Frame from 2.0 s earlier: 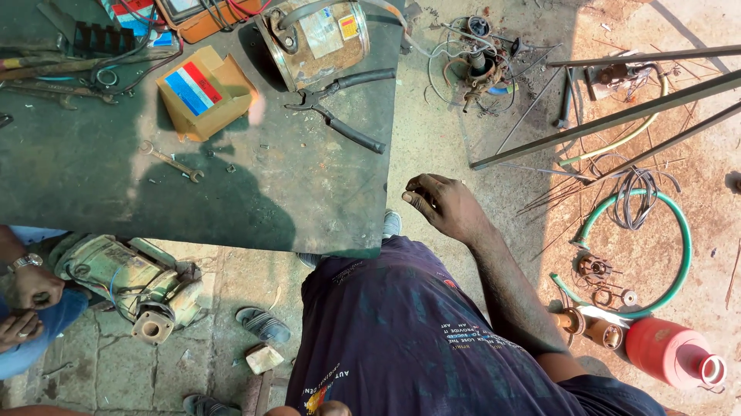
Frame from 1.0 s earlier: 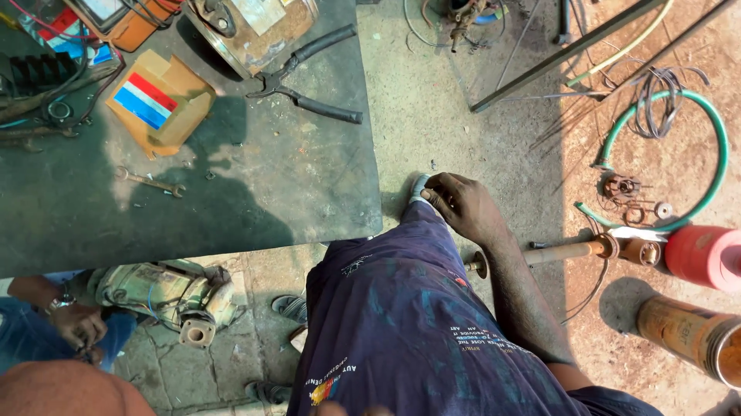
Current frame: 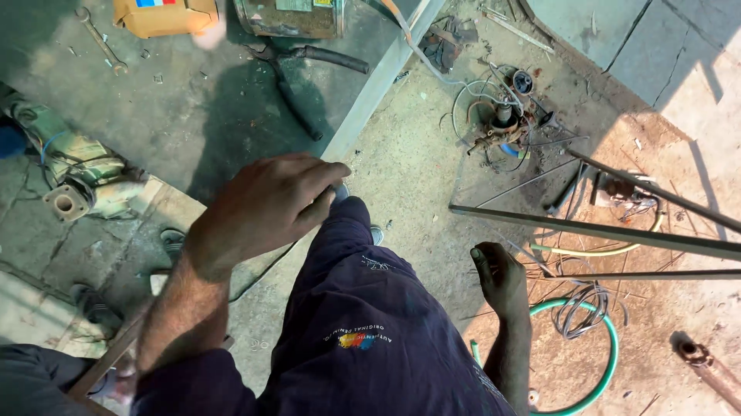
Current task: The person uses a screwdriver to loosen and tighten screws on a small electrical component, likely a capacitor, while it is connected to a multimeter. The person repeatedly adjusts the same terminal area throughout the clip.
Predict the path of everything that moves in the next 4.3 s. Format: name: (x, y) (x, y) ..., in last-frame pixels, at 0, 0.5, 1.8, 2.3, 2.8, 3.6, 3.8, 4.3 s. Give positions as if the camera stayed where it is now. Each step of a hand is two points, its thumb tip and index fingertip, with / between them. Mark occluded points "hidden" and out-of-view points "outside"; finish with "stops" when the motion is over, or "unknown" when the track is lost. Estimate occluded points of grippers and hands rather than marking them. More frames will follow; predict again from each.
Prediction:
rusty metal cylindrical motor with grey cable: (292, 16) (292, 16) (286, 55) (287, 64) (287, 61) (290, 66) (288, 66) (286, 61)
left hand: (331, 203)/(338, 179) (283, 124)/(243, 84) (347, 5)/outside (347, 24)/(336, 16) (343, 25)/(336, 22) (347, 22)/(340, 32) (348, 24)/(343, 33) (347, 24)/(337, 25)
right hand: (469, 250)/(473, 250) (479, 149)/(485, 145) outside outside outside outside outside outside

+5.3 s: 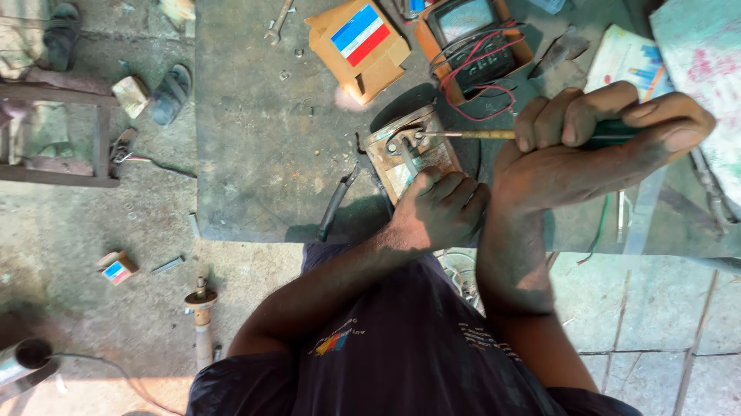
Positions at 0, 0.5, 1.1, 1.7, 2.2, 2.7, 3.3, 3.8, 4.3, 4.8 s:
green-handled screwdriver: (544, 134) (541, 130) (591, 148) (549, 136) (555, 141) (538, 121) (457, 94) (437, 84) (447, 113) (450, 84)
right hand: (667, 165)/(597, 138) (673, 162)/(596, 130) (731, 175)/(639, 151) (690, 170)/(625, 147) (694, 181)/(617, 150) (648, 150)/(582, 122) (562, 33)/(513, 46) (469, 104)/(448, 120) (493, 75)/(468, 94) (485, 120)/(498, 44)

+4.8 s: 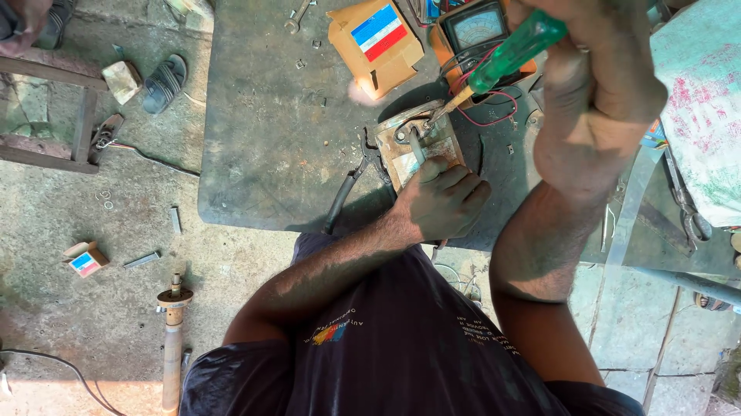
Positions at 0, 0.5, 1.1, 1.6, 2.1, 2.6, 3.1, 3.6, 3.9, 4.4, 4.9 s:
green-handled screwdriver: (492, 72) (502, 90) (396, 201) (505, 95) (497, 102) (518, 86) (500, 102) (501, 100) (500, 88) (498, 90) (516, 94)
right hand: (524, 107)/(539, 38) (533, 93)/(550, 28) (354, 181)/(361, 167) (515, 106)/(567, 27) (503, 112)/(549, 55) (551, 85)/(611, 13) (524, 128)/(550, 69) (554, 120)/(556, 43) (546, 123)/(553, 53) (541, 100)/(569, 45) (513, 105)/(595, 39)

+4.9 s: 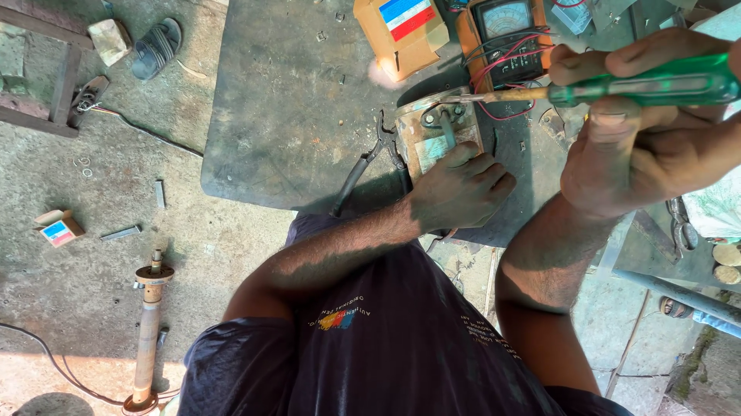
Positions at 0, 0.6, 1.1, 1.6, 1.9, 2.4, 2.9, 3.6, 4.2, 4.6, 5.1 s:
green-handled screwdriver: (585, 91) (511, 85) (490, 85) (475, 94) (478, 76) (524, 85) (537, 85) (505, 98) (497, 102) (485, 91) (493, 79)
right hand: (577, 103)/(686, 41) (524, 89)/(594, 20) (499, 94)/(547, 31) (478, 117)/(500, 58) (518, 44)/(509, 28) (661, 59)/(580, 51) (677, 55)/(588, 61) (588, 100)/(555, 76) (510, 140)/(510, 143) (542, 56)/(520, 87) (523, 109)/(520, 68)

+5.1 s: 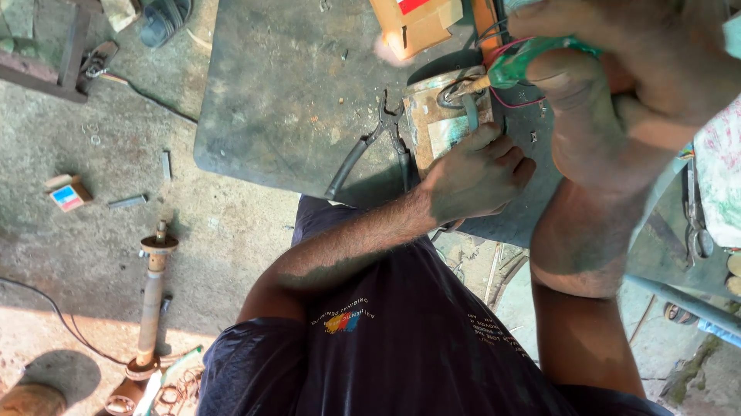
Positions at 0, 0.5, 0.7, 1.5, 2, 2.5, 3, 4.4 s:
green-handled screwdriver: (515, 67) (496, 54) (497, 53) (489, 65) (489, 62) (499, 50) (504, 49) (490, 56)
right hand: (548, 105)/(548, 56) (500, 99)/(532, 55) (515, 58)/(562, 16) (497, 89)/(509, 57) (523, 64)/(522, 36) (492, 61)/(538, 20) (474, 94)/(508, 42) (485, 85)/(525, 31)

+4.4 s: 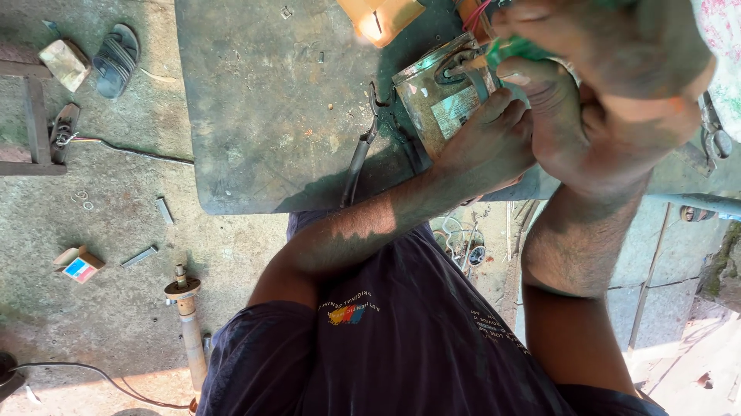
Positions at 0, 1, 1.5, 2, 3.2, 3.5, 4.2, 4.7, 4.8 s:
green-handled screwdriver: (500, 54) (512, 53) (492, 59) (500, 83) (636, 53) (597, 70) (580, 68) (569, 73) (582, 75)
rusty metal cylindrical motor with grey cable: (447, 91) (450, 95) (448, 96) (442, 108) (441, 119) stops
left hand: (527, 145)/(520, 131) (526, 141)/(516, 137) (519, 150)/(516, 142) (514, 158)/(514, 136) (504, 162)/(498, 157) stops
right hand: (501, 85)/(534, 20) (533, 74)/(518, 19) (503, 78)/(499, 39) (504, 131)/(496, 53) (614, 81)/(631, 6) (599, 93)/(623, 19) (620, 75)/outside (621, 75)/(640, 5) (619, 83)/(642, 13)

